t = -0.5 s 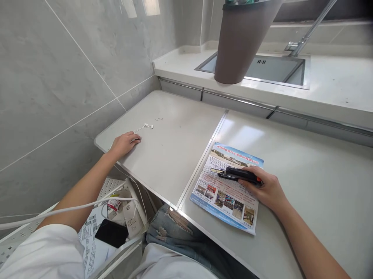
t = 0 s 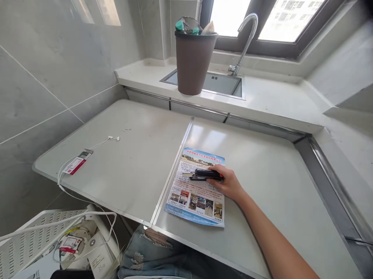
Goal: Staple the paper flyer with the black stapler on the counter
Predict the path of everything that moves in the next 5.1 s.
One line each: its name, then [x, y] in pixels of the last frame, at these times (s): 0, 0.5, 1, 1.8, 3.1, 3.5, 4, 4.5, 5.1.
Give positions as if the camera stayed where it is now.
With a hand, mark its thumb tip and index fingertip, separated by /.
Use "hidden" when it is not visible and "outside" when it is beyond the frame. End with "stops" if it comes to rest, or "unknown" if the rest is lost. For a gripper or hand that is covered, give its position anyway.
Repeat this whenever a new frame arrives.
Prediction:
black stapler: [206, 175] [207, 175] [210, 173] [211, 172] [215, 165] [220, 168] [210, 168] [207, 183] [206, 183]
strip of staples: hidden [159, 193] [168, 170] [180, 142] [180, 142] [180, 142] [180, 142] [181, 142] [178, 142]
right hand: [208, 179]/[208, 173] [209, 179]/[207, 172] [212, 178]/[211, 170] [211, 174]/[212, 168] [215, 168]/[216, 161] [218, 173]/[218, 163] [207, 173]/[209, 165] [207, 191]/[207, 184] [206, 192]/[208, 185]

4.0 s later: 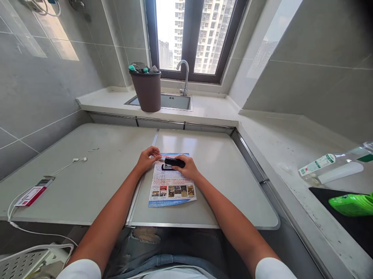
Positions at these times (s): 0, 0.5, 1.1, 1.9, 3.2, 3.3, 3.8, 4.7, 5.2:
black stapler: [174, 164] [173, 175] [172, 176] [172, 171] [176, 170] [179, 170] [189, 168] stops
strip of staples: [149, 150] [150, 151] [147, 150] hidden [160, 148] stops
left hand: [161, 156]/[159, 152] [150, 153]/[153, 152] [149, 152]/[148, 149] [160, 155]/[164, 154] [168, 164]/[173, 166] [170, 166]/[174, 168] [182, 173]/[184, 168] [179, 171]/[180, 167] [179, 171]/[180, 168]
right hand: [172, 168]/[173, 161] [174, 181]/[174, 176] [173, 182]/[174, 177] [172, 177]/[173, 173] [178, 177]/[179, 172] [182, 176]/[182, 172] [191, 174]/[188, 167] [196, 166]/[195, 163] [201, 165]/[209, 172]

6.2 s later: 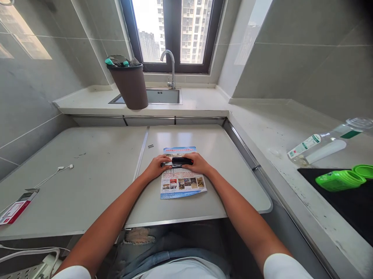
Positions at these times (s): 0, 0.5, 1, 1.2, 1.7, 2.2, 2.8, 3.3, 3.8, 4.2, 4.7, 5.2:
strip of staples: [150, 146] [150, 146] [150, 146] [150, 146] [150, 146] [150, 146] [149, 146] [149, 147] [150, 150] [151, 152] [159, 158] [165, 162]
strip of staples: hidden hidden hidden hidden hidden hidden [197, 143] [211, 147] stops
left hand: [173, 167]/[173, 163] [164, 154]/[168, 152] [165, 157]/[168, 155] [162, 157]/[165, 153] [163, 154]/[166, 150] [172, 167]/[178, 159] [156, 151]/[160, 149] [155, 155]/[158, 150] [152, 155]/[158, 153] [152, 155]/[155, 152] [164, 158]/[164, 158] [171, 165]/[169, 163]
right hand: [183, 167]/[180, 160] [184, 160]/[175, 158] [182, 161]/[174, 162] [185, 159]/[180, 155] [183, 167]/[181, 160] [174, 170]/[167, 169] [198, 148]/[193, 146] [211, 147]/[210, 147] [210, 149]/[208, 146] [196, 148]/[194, 146] [179, 168]/[174, 158] [180, 168]/[176, 160]

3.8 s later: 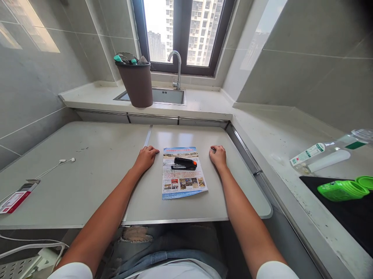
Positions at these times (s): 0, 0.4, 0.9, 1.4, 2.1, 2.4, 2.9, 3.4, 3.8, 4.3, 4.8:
black stapler: [185, 164] [185, 164] [181, 163] [182, 163] [182, 163] [182, 163] [182, 163] [188, 162] [180, 168] [179, 170] [202, 149]
strip of staples: [152, 148] [153, 150] [161, 157] [167, 161] [166, 163] [165, 162] [167, 163] hidden hidden hidden hidden
left hand: [154, 154]/[159, 152] [153, 154]/[157, 151] [166, 157]/[166, 157] [173, 164]/[171, 163] [172, 166]/[171, 165] [171, 166]/[171, 165] [172, 167]/[172, 167] [170, 165]/[170, 166] [171, 170]/[169, 169] [172, 169]/[169, 166] [166, 162]/[169, 156]
right hand: [212, 151]/[210, 148] [199, 149]/[197, 147] [180, 168]/[176, 158] [181, 168]/[177, 160] [181, 168]/[179, 162] [181, 168]/[179, 163] [181, 168]/[179, 162] [185, 166]/[184, 159] [178, 173]/[176, 166] [175, 173]/[175, 166] [199, 150]/[201, 147]

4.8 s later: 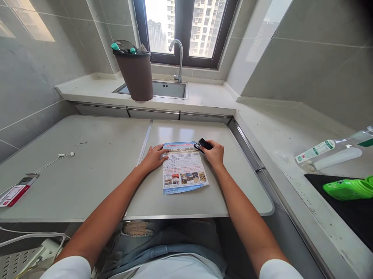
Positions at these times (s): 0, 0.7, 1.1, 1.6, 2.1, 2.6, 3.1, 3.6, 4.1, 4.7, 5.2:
black stapler: [204, 145] [199, 158] [200, 162] [193, 162] [191, 162] [200, 163] [200, 163] [197, 162] [209, 143] [183, 158] [182, 164]
colorful paper flyer: [184, 167] [172, 165] [173, 163] [176, 169] [176, 169] [176, 169] [176, 169] [176, 170] [183, 168] [182, 170] [184, 172]
left hand: [167, 157]/[170, 152] [159, 150]/[163, 145] [158, 148]/[161, 143] [164, 152]/[168, 148] [164, 153]/[168, 149] [164, 153]/[168, 149] [164, 154]/[168, 150] [164, 154]/[167, 151] [165, 155]/[168, 151] [166, 156]/[170, 152] [166, 155]/[169, 154]
right hand: [201, 146]/[203, 143] [197, 161]/[194, 159] [196, 166]/[193, 163] [189, 167]/[186, 162] [188, 166]/[185, 163] [181, 168]/[183, 163] [180, 166]/[183, 163] [197, 168]/[196, 164] [211, 146]/[212, 144] [183, 162]/[186, 160] [183, 168]/[184, 166]

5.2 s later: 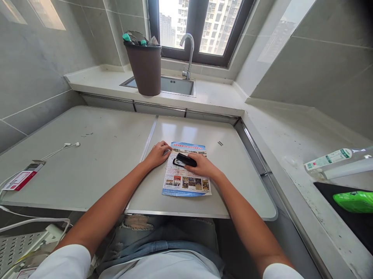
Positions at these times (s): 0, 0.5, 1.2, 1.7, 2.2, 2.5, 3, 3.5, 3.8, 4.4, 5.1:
black stapler: [185, 161] [208, 164] [222, 166] stops
colorful paper flyer: [187, 170] [212, 172] [218, 173] [224, 173] stops
left hand: [170, 152]/[173, 150] [169, 151]/[172, 151] [169, 151]/[172, 151] [169, 152]/[172, 151] [164, 142]/[165, 143] [160, 138]/[160, 138] stops
right hand: [186, 166]/[188, 164] [212, 172]/[206, 164] [217, 151]/[215, 144] [220, 151]/[215, 144] [232, 145]/[230, 145] [230, 147]/[228, 148] [230, 147]/[228, 148] [230, 147]/[228, 148] [230, 147]/[228, 148] [218, 149]/[217, 141] [216, 150]/[212, 144]

